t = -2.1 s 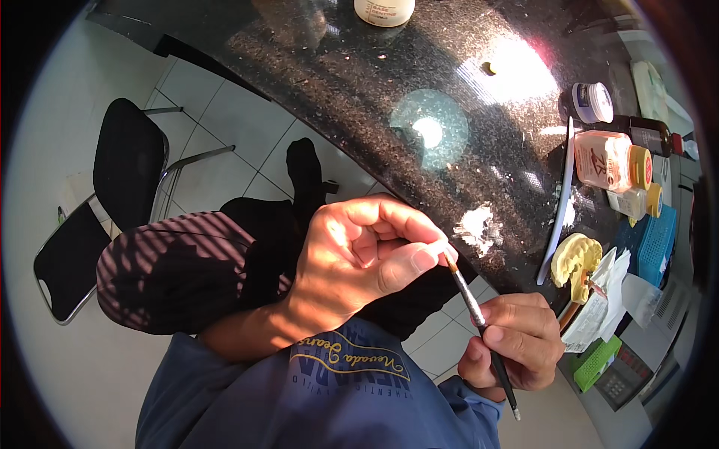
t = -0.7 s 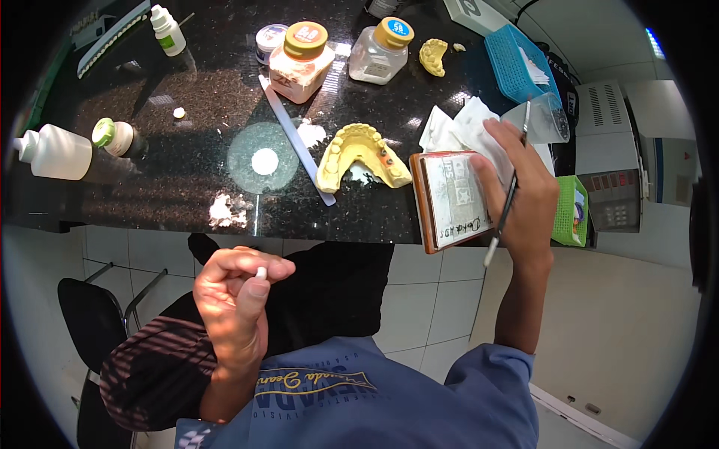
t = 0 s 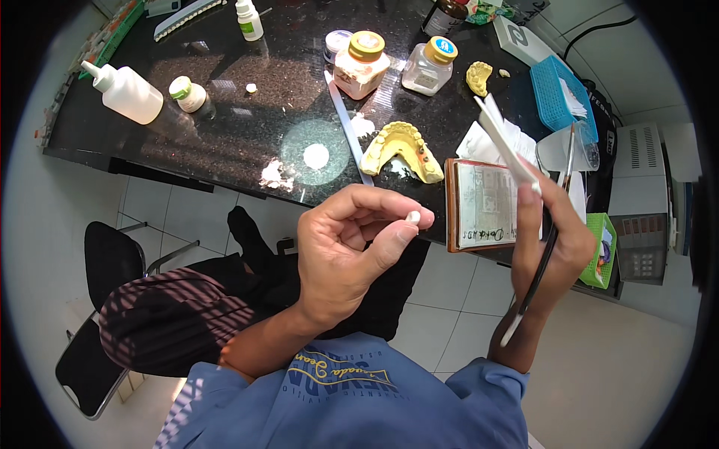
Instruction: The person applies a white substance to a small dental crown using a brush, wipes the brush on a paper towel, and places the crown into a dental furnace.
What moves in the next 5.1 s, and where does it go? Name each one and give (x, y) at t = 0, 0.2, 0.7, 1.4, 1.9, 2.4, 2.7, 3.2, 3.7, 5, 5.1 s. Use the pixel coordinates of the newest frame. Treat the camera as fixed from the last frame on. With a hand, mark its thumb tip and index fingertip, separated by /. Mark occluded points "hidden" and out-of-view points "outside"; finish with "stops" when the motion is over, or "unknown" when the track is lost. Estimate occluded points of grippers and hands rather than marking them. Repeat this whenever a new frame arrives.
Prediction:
small white dental crown: (413, 218) (425, 229) (423, 228) (421, 227) (423, 236) (422, 237) (421, 238) (420, 239) (415, 237) (301, 223) (295, 223)
thin black-handled brush: (552, 239) (515, 267) (500, 261) (500, 257) (492, 258) (490, 257) (488, 258) (577, 281) (546, 234) (639, 211) (593, 198)
folded white paper towel: (506, 144) (445, 202) (432, 208) (437, 203) (421, 207) (406, 215) (405, 218) (517, 222) (515, 194) stops
left hand: (411, 225)/(407, 208) (423, 238)/(417, 217) (426, 247)/(424, 230) (406, 230)/(423, 224) (410, 236)/(419, 226) (415, 247)/(421, 216) (414, 251)/(421, 209) (418, 249)/(410, 232) (411, 246)/(407, 226) (306, 233)/(298, 211) (298, 231)/(289, 213)
right hand: (522, 188)/(525, 163) (474, 234)/(472, 206) (445, 256)/(442, 226) (458, 239)/(453, 213) (437, 246)/(434, 220) (430, 263)/(425, 228) (429, 264)/(421, 230) (588, 250)/(574, 201) (515, 197)/(540, 169) (620, 173)/(623, 167) (566, 169)/(568, 157)

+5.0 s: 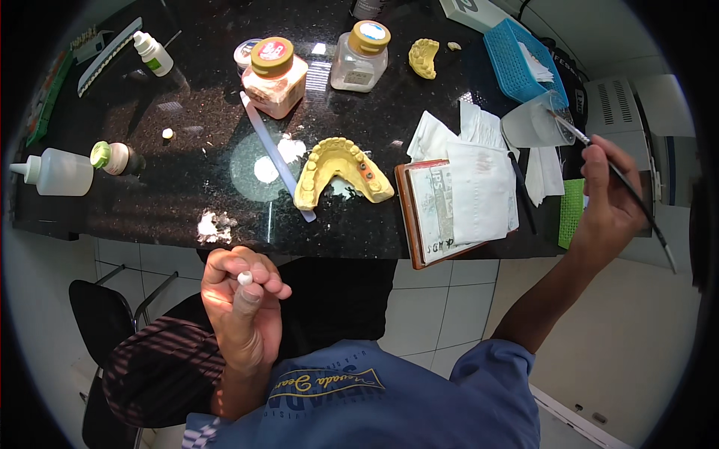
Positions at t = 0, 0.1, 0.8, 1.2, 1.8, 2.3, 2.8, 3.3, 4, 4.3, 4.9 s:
small white dental crown: (245, 277) (239, 279) (249, 257) (260, 255) (266, 256) (269, 256) (264, 258) (265, 259) (266, 259) (259, 267) (261, 276)
thin black-handled brush: (625, 183) (570, 173) (362, 314) (346, 297) (354, 294) (359, 294) (350, 291) (355, 293) (358, 291) (406, 280) (516, 188)
left hand: (252, 289)/(240, 264) (243, 289)/(232, 267) (244, 266)/(248, 251) (255, 267)/(256, 248) (266, 269)/(260, 247) (269, 267)/(261, 248) (260, 269)/(261, 248) (258, 269)/(260, 247) (260, 268)/(260, 249) (256, 276)/(256, 256) (264, 282)/(259, 260)
right hand: (599, 143)/(601, 134) (535, 145)/(535, 130) (346, 334)/(369, 317) (332, 307)/(351, 295) (342, 305)/(359, 292) (345, 306)/(361, 292) (342, 310)/(362, 286) (345, 302)/(357, 287) (347, 306)/(360, 289) (388, 292)/(387, 280) (495, 173)/(491, 158)

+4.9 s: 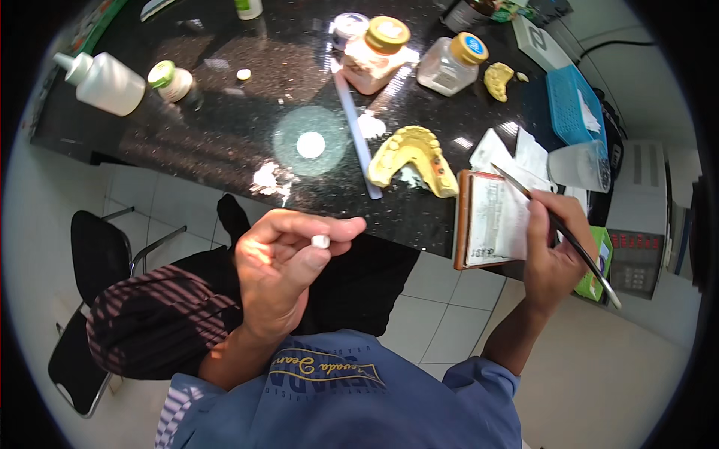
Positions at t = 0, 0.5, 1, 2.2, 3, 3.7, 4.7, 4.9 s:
small white dental crown: (321, 241) (369, 243) (410, 260) (413, 260) (421, 265) (394, 285) (276, 183) (268, 185)
thin black-handled brush: (561, 228) (533, 252) (489, 297) (521, 305) (495, 280) (633, 302) (586, 225) (602, 256)
folded white paper towel: (521, 219) (527, 194) (431, 237) (521, 210) stops
left hand: (323, 249)/(322, 225) (369, 251)/(362, 232) (399, 265)/(401, 249) (402, 262)/(402, 251) (406, 271)/(408, 256) (377, 289)/(379, 287) (260, 189)/(257, 176) (255, 191)/(248, 178)
right hand: (546, 210)/(547, 196) (513, 229)/(521, 209) (446, 283)/(450, 258) (438, 307)/(492, 282) (432, 283)/(473, 261) (637, 298)/(645, 276) (569, 196)/(569, 189) (588, 225)/(589, 216)

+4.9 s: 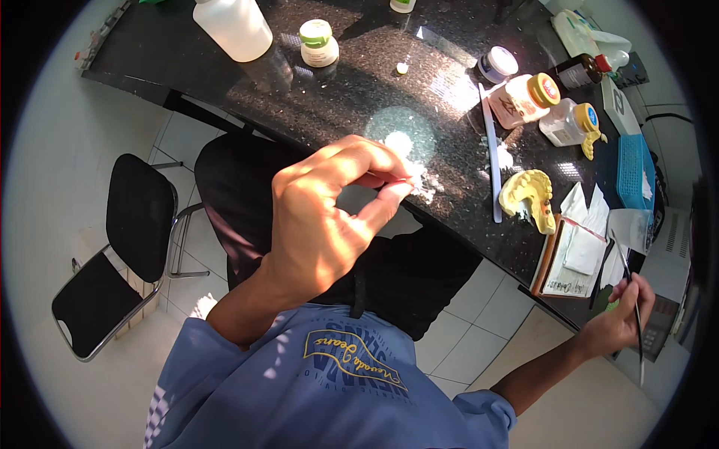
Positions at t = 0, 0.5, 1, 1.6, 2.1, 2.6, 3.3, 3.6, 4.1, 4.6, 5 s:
thin black-handled brush: (635, 303) (504, 251) (492, 247) (494, 245) (483, 252) stops
right hand: (630, 276)/(631, 268) (474, 236)/(497, 226) (459, 237)/(484, 222) (461, 236)/(484, 222) (456, 266)/(479, 241) (450, 257)/(479, 239) (451, 261)/(477, 243) stops

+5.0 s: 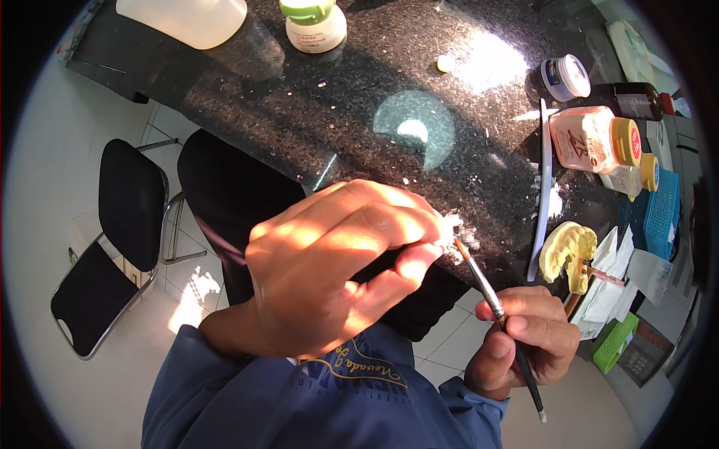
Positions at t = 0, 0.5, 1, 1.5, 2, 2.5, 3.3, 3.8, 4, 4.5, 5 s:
small white dental crown: (445, 237) (444, 234) (444, 232) (444, 236) (447, 237) (442, 240) (518, 376) (527, 392) (529, 391) (521, 380) (512, 369)
thin black-handled brush: (506, 326) (502, 325) (502, 324) (505, 324) (505, 324) (577, 408) (605, 369) (542, 430) (536, 439) outside (597, 377)
folded white paper towel: (603, 299) (603, 299) (603, 299) (603, 299) (603, 299) (603, 299) (613, 322) (543, 359) (539, 366) (526, 366) (619, 322)
left hand: (411, 240)/(424, 230) (407, 237)/(424, 230) (407, 236)/(417, 234) (407, 240)/(419, 229) (409, 240)/(425, 228) (406, 236)/(422, 227) (494, 363)/(515, 382) (505, 382)/(534, 394) (506, 380)/(535, 392) (515, 378)/(535, 387) (508, 374)/(514, 360)
right hand: (473, 333)/(508, 322) (471, 330)/(508, 320) (468, 331)/(507, 321) (471, 333)/(507, 324) (469, 334)/(509, 321) (533, 446)/(572, 428) (613, 326)/(624, 321) (537, 381)/(581, 379) (531, 395)/(580, 389) (524, 402)/(554, 414) (629, 342)/(647, 334)

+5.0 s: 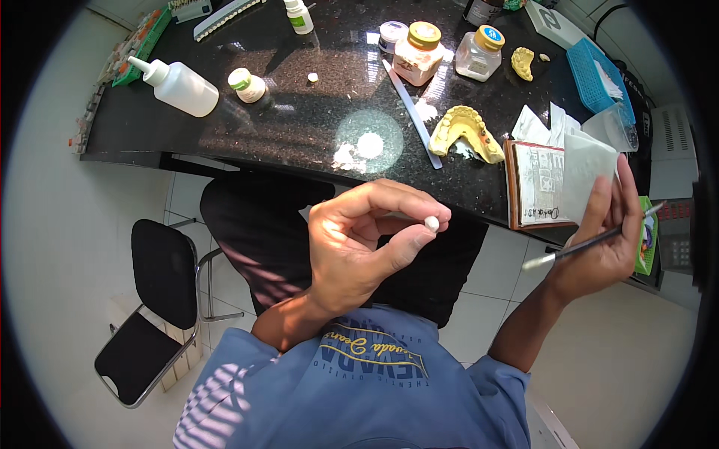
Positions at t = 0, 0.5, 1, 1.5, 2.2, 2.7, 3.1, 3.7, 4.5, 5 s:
small white dental crown: (431, 223) (431, 229) (345, 195) (325, 192) (370, 188) (385, 190) (339, 183) (335, 178) stops
thin black-handled brush: (598, 238) (626, 256) (510, 230) hidden (669, 177) (639, 209) (445, 219) (428, 201) (416, 207) (401, 218)
folded white paper towel: (588, 177) (561, 159) stops
left hand: (431, 230)/(426, 212) (428, 235)/(423, 215) (344, 203)/(333, 191) (325, 198)/(319, 188) (368, 195)/(364, 186) (377, 199)/(372, 188) (338, 192)/(330, 179) (333, 189)/(320, 174) stops
right hand: (602, 178)/(621, 161) (642, 274)/(640, 187) (498, 217)/(513, 193) (678, 158)/(677, 152) (647, 150)/(648, 148) (626, 185)/(625, 179) (422, 216)/(438, 197) (402, 198)/(422, 185) (400, 230)/(409, 198) (389, 242)/(389, 207)

